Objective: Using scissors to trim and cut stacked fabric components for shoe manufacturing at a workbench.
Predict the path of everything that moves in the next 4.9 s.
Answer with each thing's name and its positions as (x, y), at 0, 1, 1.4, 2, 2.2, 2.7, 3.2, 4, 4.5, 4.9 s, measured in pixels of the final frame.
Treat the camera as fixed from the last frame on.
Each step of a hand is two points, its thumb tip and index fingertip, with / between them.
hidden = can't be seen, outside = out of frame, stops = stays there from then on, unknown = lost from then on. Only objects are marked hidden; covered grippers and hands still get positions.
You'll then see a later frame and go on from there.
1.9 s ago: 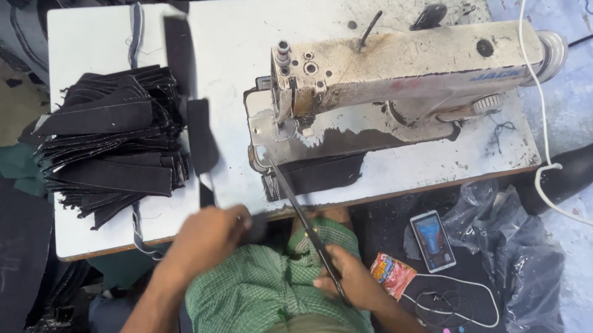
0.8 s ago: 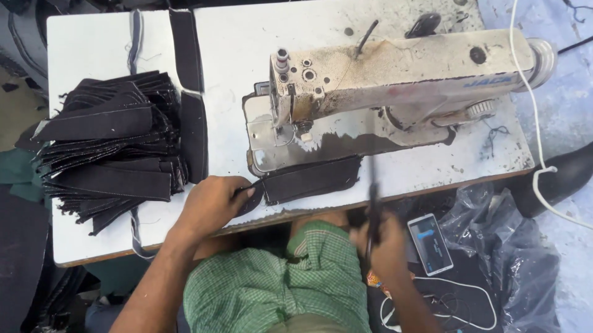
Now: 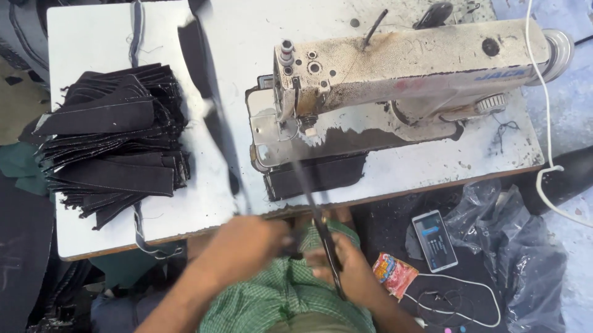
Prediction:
large black scissors: (320, 224) (379, 206) (316, 252) (350, 220) (355, 218) (364, 220) (337, 223) (428, 166) (384, 181) (313, 249)
black fabric piece: (289, 242) (302, 168) (302, 168) (317, 152) (317, 148) (322, 169) (313, 176) (313, 176) hidden hidden
black fabric piece: (222, 143) (252, 193) (253, 196) (256, 162) (248, 164) (257, 164) (293, 261) (329, 204) (316, 177) (316, 177)
black fabric piece: (196, 57) (206, 108) (206, 108) (223, 106) (221, 102) (226, 93) (251, 209) (261, 238) (244, 189) (248, 191)
black fabric piece: hidden (215, 24) (215, 24) (215, 24) (215, 24) (215, 24) (226, 124) (226, 128) (201, 120) (201, 120)
black fabric piece: hidden hidden hidden hidden hidden hidden (227, 47) (198, 44) (189, 37) (189, 37)
left hand: (280, 239)/(275, 236) (256, 186)/(253, 185) (256, 188)/(252, 188) (310, 181)/(291, 178) (300, 172)/(290, 177) (302, 183)/(293, 186) (305, 235)/(283, 242) (256, 235)/(247, 229) (252, 178)/(248, 176) (252, 179)/(250, 179)
right hand: (313, 271)/(318, 239) (356, 238)/(372, 217) (338, 293)/(316, 270) (335, 263)/(343, 242) (343, 260)/(346, 244) (344, 262)/(349, 245) (316, 279)/(326, 237) (378, 191)/(401, 177) (356, 213)/(377, 201) (336, 285)/(313, 272)

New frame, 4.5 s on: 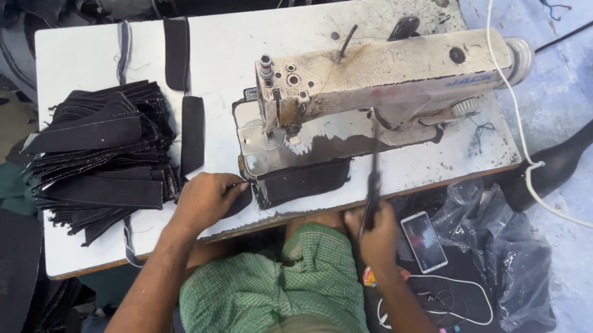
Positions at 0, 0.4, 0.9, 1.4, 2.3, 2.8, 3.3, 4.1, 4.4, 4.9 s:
large black scissors: (373, 185) (308, 254) (307, 255) (306, 232) (386, 151) (308, 259) (301, 243) (396, 158) (377, 175) (307, 250)
black fabric piece: (237, 198) (242, 199) (242, 200) (261, 238) (303, 181) (306, 182) (306, 182) hidden hidden hidden
black fabric piece: (193, 134) (193, 134) (193, 134) (216, 130) (240, 196) (242, 197) (241, 238) (320, 184) (307, 180) (307, 180)
black fabric piece: (177, 54) (177, 54) (177, 54) (187, 54) (194, 134) (200, 135) (191, 128) (241, 209) stops
black fabric piece: hidden hidden hidden hidden (201, 36) (208, 40) (203, 52) (206, 143) stops
black fabric piece: hidden hidden hidden hidden hidden hidden hidden (199, 72) (184, 68) (184, 68)
left hand: (245, 187)/(242, 185) (245, 187)/(243, 187) (243, 189)/(241, 190) (257, 229)/(256, 231) (246, 189)/(240, 191) (247, 190)/(244, 186) (244, 223)/(241, 223) (237, 207)/(235, 205) (229, 201)/(229, 196) (231, 205)/(233, 197)
right hand: (348, 217)/(369, 204) (331, 288)/(309, 278) (336, 281)/(311, 281) (306, 281)/(308, 250) (351, 177)/(378, 164) (343, 301)/(315, 284) (305, 290)/(303, 262) (359, 179)/(382, 165) (349, 209)/(375, 190) (332, 294)/(310, 274)

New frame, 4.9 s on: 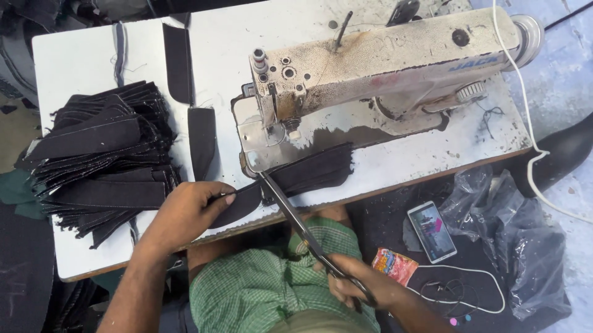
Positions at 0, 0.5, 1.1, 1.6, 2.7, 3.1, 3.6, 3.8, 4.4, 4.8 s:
large black scissors: (310, 242) (335, 198) (385, 135) (310, 249) (416, 143) (388, 149) (308, 247) (306, 233) (318, 173) (308, 160)
black fabric piece: (239, 203) (294, 252) (304, 173) (305, 173) (305, 173) hidden hidden hidden hidden hidden
black fabric piece: (202, 142) (230, 166) (236, 193) (239, 197) (325, 204) (309, 173) (309, 173) (309, 173) (295, 180) (297, 181)
black fabric piece: (177, 63) (203, 90) (198, 126) (202, 121) (236, 241) (241, 194) (239, 198) (238, 199) (212, 207) (220, 211)
black fabric piece: hidden (186, 28) (187, 37) (194, 40) (185, 139) (181, 136) stops
left hand: (231, 200)/(233, 192) (277, 269)/(262, 260) (240, 186)/(234, 187) (238, 188)/(237, 188) (239, 243)/(236, 233) (241, 191)/(237, 188) (239, 192)/(237, 187) (240, 193)/(237, 188) (290, 199)/(275, 183) (295, 198)/(280, 177)
right hand: (336, 286)/(315, 266) (314, 252)/(323, 209) (349, 159)/(376, 146) (343, 296)/(322, 275) (364, 189)/(386, 165) (356, 186)/(382, 169) (332, 288)/(312, 268) (311, 275)/(310, 246) (324, 191)/(341, 170) (320, 180)/(332, 160)

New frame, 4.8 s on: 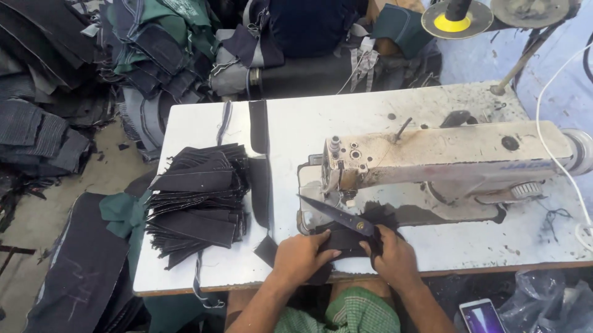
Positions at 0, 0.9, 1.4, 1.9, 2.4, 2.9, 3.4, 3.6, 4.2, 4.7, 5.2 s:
large black scissors: (354, 223) (360, 263) (434, 231) (406, 214) (329, 226) (335, 224) (338, 222) stops
black fabric piece: (343, 239) (354, 234) (354, 234) hidden hidden hidden hidden hidden hidden hidden hidden
black fabric piece: (271, 252) (322, 304) (358, 266) (357, 238) (343, 244) (342, 243) (344, 247) (343, 248) (343, 257) stops
black fabric piece: (259, 192) (280, 208) (287, 236) (284, 227) (283, 226) (284, 227) (285, 231) (285, 231) (284, 238) stops
black fabric piece: (258, 127) (265, 138) (269, 183) stops
left hand: (339, 254)/(327, 233) (327, 324)/(308, 302) (321, 276)/(309, 277) (328, 239)/(317, 242) (328, 243)/(314, 238) (327, 242)/(309, 239) (329, 241)/(312, 244) stops
right hand: (363, 244)/(377, 227) (335, 310)/(353, 281) (395, 257)/(421, 242) (388, 237)/(418, 226) (345, 245)/(356, 229) (344, 247)/(359, 229) stops

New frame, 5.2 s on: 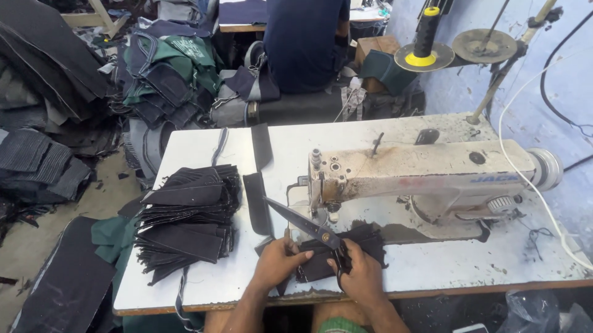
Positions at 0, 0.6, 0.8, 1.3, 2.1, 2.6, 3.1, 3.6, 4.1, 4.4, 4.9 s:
large black scissors: (322, 235) (322, 236) (318, 235) (325, 324) (315, 315) (338, 279) (435, 238) (391, 301) (317, 318) (318, 319) (379, 277)
black fabric piece: (321, 261) (327, 259) (323, 256) (330, 241) (330, 241) (330, 241) (330, 241) hidden hidden hidden hidden
black fabric piece: (265, 247) (282, 274) (281, 273) (276, 264) (276, 262) (302, 305) (342, 260) (329, 242) stops
black fabric piece: (257, 203) (248, 201) (244, 207) (244, 199) (244, 199) (259, 210) (267, 273) (266, 261) (270, 261) (265, 261) (307, 309)
black fabric piece: (261, 146) (261, 146) (261, 146) (261, 146) (261, 146) (260, 157) (253, 215) (245, 200) (245, 200) (245, 200) (248, 235)
left hand: (309, 255)/(295, 259) (283, 282)/(273, 276) (287, 274)/(277, 276) (281, 258)/(278, 261) (279, 257)/(277, 258) (302, 327)/(287, 308) (281, 282)/(273, 277) (271, 254)/(268, 252) (272, 252)/(272, 251) (268, 251)/(267, 252) (268, 311)/(253, 299)
right hand: (330, 261)/(343, 240) (330, 262)/(343, 241) (326, 265)/(340, 241) outside outside (313, 328)/(329, 296) (393, 264)/(417, 250) (374, 317)/(384, 306) outside outside outside/(360, 297)

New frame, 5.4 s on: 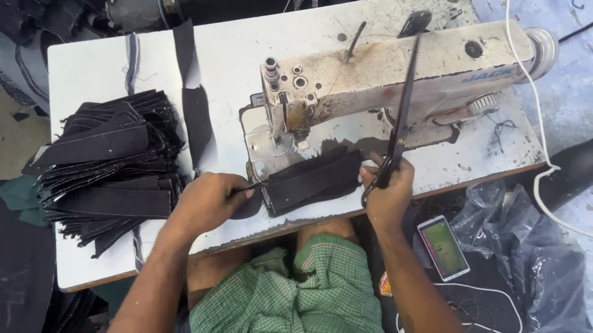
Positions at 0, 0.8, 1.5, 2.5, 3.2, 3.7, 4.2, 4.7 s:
large black scissors: (397, 143) (291, 242) (295, 241) (315, 230) (371, 151) (307, 173) (306, 177) (312, 197)
black fabric piece: (245, 202) (243, 204) (246, 202) (284, 263) (318, 181) (312, 192) (309, 194) (321, 181)
black fabric piece: (196, 125) (196, 122) (196, 122) (211, 186) (192, 201) (247, 213) (244, 214) (246, 221)
black fabric piece: (184, 51) (191, 50) (191, 50) (206, 93) (199, 134) (209, 138) (197, 153) (216, 156)
black fabric piece: hidden hidden hidden (199, 40) (198, 52) (210, 59) (214, 72) (211, 72)
left hand: (250, 195)/(247, 194) (243, 197)/(241, 196) (243, 199)/(240, 195) (248, 264)/(243, 257) (279, 189)/(273, 188) (266, 207)/(249, 207) (247, 217)/(236, 214) (253, 215)/(245, 211)
right hand: (362, 172)/(390, 158) (310, 285)/(298, 278) (302, 286)/(298, 275) (306, 282)/(311, 242) (355, 179)/(382, 167) (318, 195)/(337, 177) (316, 197)/(335, 179) (325, 224)/(342, 197)

